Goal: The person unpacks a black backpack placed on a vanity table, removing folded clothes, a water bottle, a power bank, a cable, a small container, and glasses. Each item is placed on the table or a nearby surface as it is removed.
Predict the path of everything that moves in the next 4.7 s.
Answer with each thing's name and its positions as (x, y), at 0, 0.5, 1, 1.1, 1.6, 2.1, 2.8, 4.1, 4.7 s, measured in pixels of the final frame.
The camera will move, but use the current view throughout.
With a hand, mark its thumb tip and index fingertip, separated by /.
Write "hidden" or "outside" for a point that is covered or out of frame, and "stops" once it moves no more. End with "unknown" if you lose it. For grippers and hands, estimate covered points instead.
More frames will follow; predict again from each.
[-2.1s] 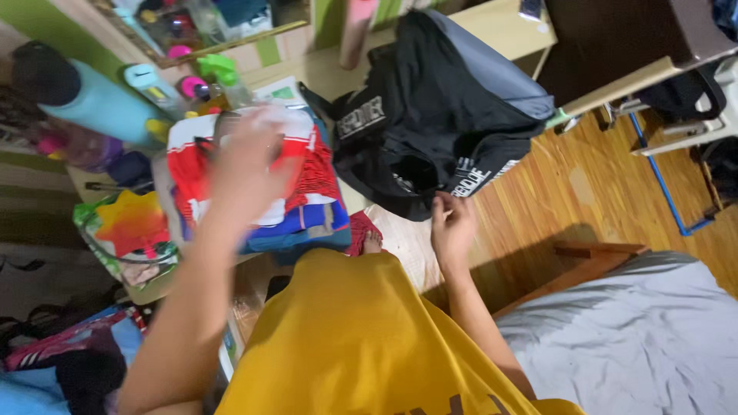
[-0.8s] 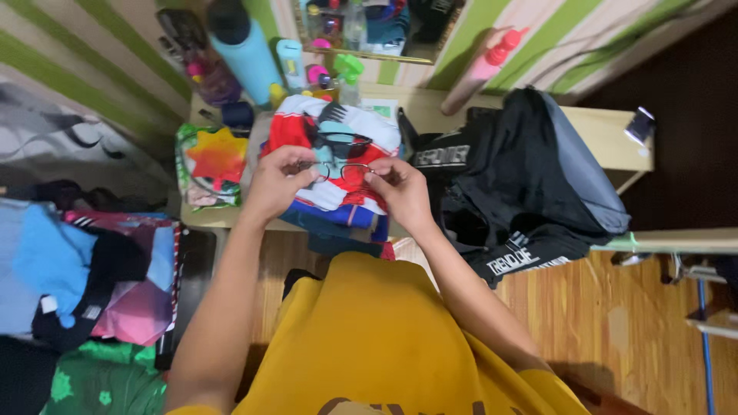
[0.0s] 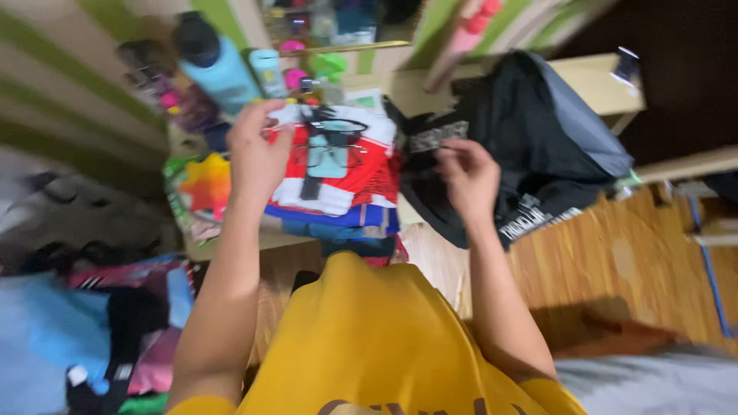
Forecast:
thick black-frame tinted glasses: hidden hidden (478, 204) (458, 182) (353, 165) (347, 173) (323, 161) (319, 171) (319, 171)
left hand: (297, 127)/(291, 106) (476, 202)/(475, 203) (467, 195)/(471, 185) (441, 177)/(442, 159) (313, 176)/(318, 169) (336, 195)/(342, 189) (284, 162)/(278, 146) (457, 203)/(458, 199) (447, 193)/(444, 189)
right hand: (443, 158)/(444, 148) (494, 241)/(491, 237) (486, 213)/(496, 198) (467, 206)/(484, 175) (372, 174)/(364, 182) (350, 169)/(347, 153) (342, 174)/(348, 148) (507, 218)/(514, 207) (511, 211)/(518, 193)

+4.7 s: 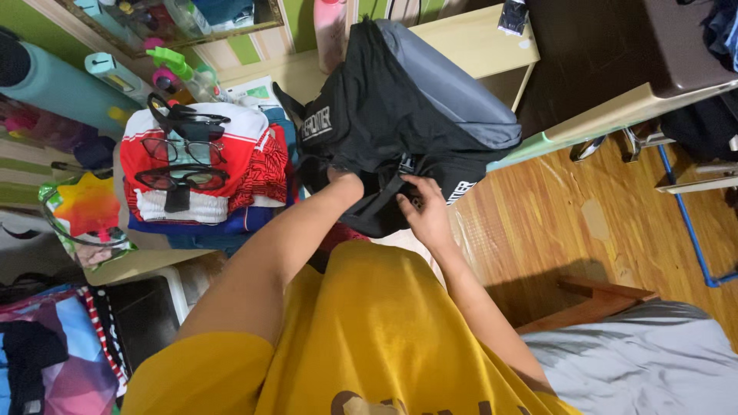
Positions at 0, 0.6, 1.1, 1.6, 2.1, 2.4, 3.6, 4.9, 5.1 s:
black and gray backpack: (398, 124) (405, 128) (405, 131) (402, 130) (397, 137) (399, 130) (398, 140) (347, 129) (347, 129)
gold foil packet: hidden hidden hidden (365, 179) (357, 187) (344, 173) (142, 215) (129, 227) (88, 210)
small white tube: hidden hidden hidden hidden hidden (403, 162) (377, 161) (143, 203) (140, 186)
left hand: (371, 183)/(371, 180) (372, 195)/(371, 194) (392, 192)/(394, 187) (385, 184)/(383, 190) (385, 192)/(384, 198) (363, 178)/(369, 181) (120, 195)/(111, 193) (87, 239)/(73, 219) (54, 222)/(39, 211)
right hand: (400, 198)/(404, 177) (394, 198)/(401, 173) (400, 185)/(397, 172) (402, 186)/(399, 174) (394, 187)/(397, 170) (398, 174)/(396, 164) (370, 162)/(377, 151) (131, 192)/(135, 202) (128, 173)/(133, 189)

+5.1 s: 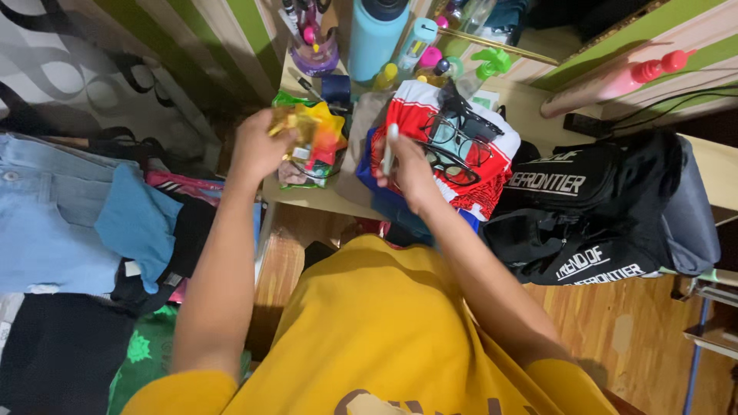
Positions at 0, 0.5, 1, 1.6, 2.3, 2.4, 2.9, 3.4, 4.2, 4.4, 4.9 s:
black and gray backpack: (600, 210) (600, 210) (600, 210) (593, 220) (626, 219) (637, 218) (635, 221) (597, 207) (603, 204) (591, 192) (596, 204)
small white tube: (390, 150) (357, 132) hidden hidden hidden hidden hidden hidden hidden hidden hidden
small metal padlock: hidden hidden hidden hidden hidden hidden (582, 243) (300, 150) (323, 201) (299, 177) (328, 165)
left hand: (293, 136)/(285, 119) (343, 127)/(338, 114) (336, 133)/(329, 128) (550, 248)/(544, 241) (647, 249)/(643, 205) (659, 241)/(659, 199) (580, 251)/(587, 240) (307, 164)/(299, 151) (329, 202)/(316, 192) (313, 188)/(300, 178) (343, 133)/(314, 109)
right hand: (393, 137)/(378, 148) (364, 128)/(365, 123) (528, 181)/(525, 167) (628, 236)/(718, 220) outside outside outside (677, 188)/(722, 174) (656, 210)/(732, 215) (650, 222)/(723, 228) (639, 272)/(709, 295)

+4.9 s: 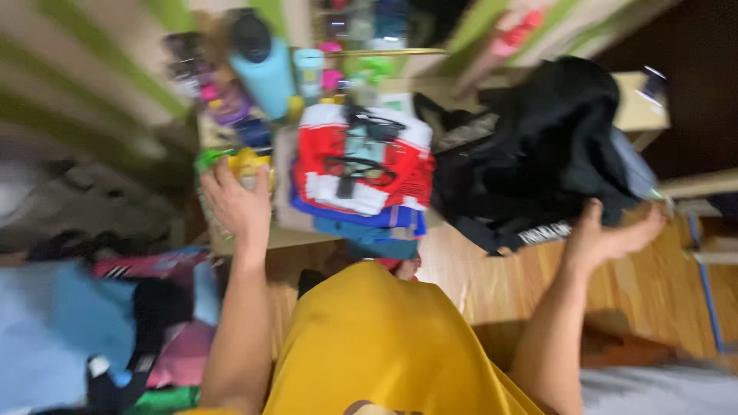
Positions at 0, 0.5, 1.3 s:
black and gray backpack: (536, 159) (571, 171) (608, 154)
small metal padlock: (272, 203) (297, 179) (297, 179)
left hand: (275, 170)/(239, 156) (502, 214)/(499, 208) (566, 214)/(561, 201)
right hand: (593, 208)/(657, 209) (603, 210)/(635, 207) (667, 174)/(673, 165)

